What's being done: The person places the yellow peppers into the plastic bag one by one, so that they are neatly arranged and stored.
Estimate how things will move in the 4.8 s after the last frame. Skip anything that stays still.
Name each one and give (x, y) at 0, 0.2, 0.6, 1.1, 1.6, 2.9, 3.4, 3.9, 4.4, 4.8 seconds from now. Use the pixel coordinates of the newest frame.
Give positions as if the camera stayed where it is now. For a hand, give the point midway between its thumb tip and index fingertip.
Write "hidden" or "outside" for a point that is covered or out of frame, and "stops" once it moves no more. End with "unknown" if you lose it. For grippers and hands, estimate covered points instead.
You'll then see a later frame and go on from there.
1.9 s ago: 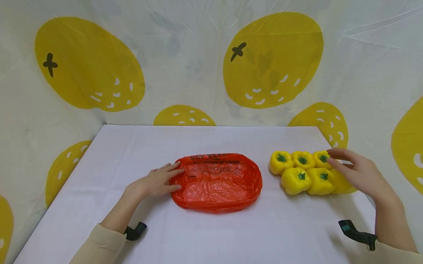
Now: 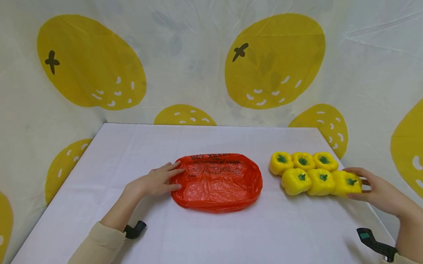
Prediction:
yellow bell pepper: (347, 183) (350, 182) (354, 176) (355, 167) (350, 161) (307, 149) (284, 149) (267, 149) (250, 152) (236, 156)
right hand: (351, 183) (355, 182) (365, 176) (368, 168) (360, 161) (316, 149) (292, 149) (275, 150) (257, 153) (243, 157)

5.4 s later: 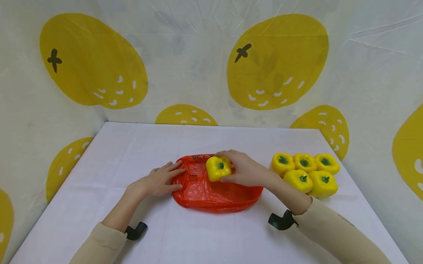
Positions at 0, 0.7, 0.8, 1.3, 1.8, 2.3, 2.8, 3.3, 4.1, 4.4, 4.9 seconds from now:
yellow bell pepper: (218, 169) (205, 169) (203, 169) (202, 168) (201, 167) (192, 165) stops
right hand: (221, 169) (208, 170) (207, 170) (205, 168) (210, 169) (216, 169) (219, 170) (220, 172) (234, 163) (240, 162) (231, 164)

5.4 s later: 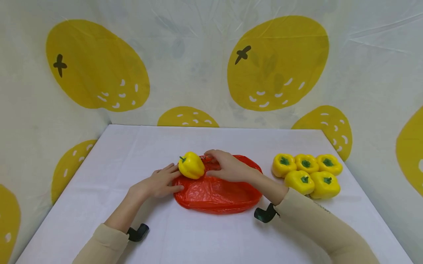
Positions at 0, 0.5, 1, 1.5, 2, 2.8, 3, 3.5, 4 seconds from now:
yellow bell pepper: (191, 166) (192, 166) (196, 166) stops
right hand: (209, 165) (194, 163) (199, 165) (204, 167) (203, 165) (224, 170) (232, 171) (253, 168) (275, 163)

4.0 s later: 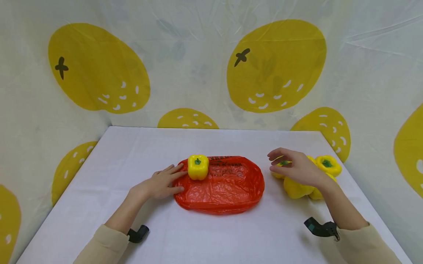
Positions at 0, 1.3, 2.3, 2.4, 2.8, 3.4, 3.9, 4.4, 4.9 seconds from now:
right hand: (274, 164) (311, 168) (320, 174) (321, 174) (327, 175) (326, 181) (325, 184) (325, 184) (331, 174)

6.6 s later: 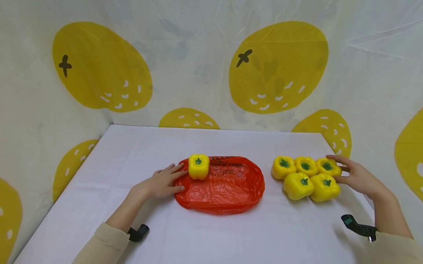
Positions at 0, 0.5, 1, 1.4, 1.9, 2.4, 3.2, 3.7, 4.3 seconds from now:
yellow bell pepper: (329, 166) (329, 166) (329, 167) (329, 167) (331, 165) (337, 158) (331, 146) (317, 146) (301, 149)
right hand: (334, 168) (332, 167) (334, 167) (336, 166) (339, 165) (347, 156) (339, 144) (324, 144) (308, 148)

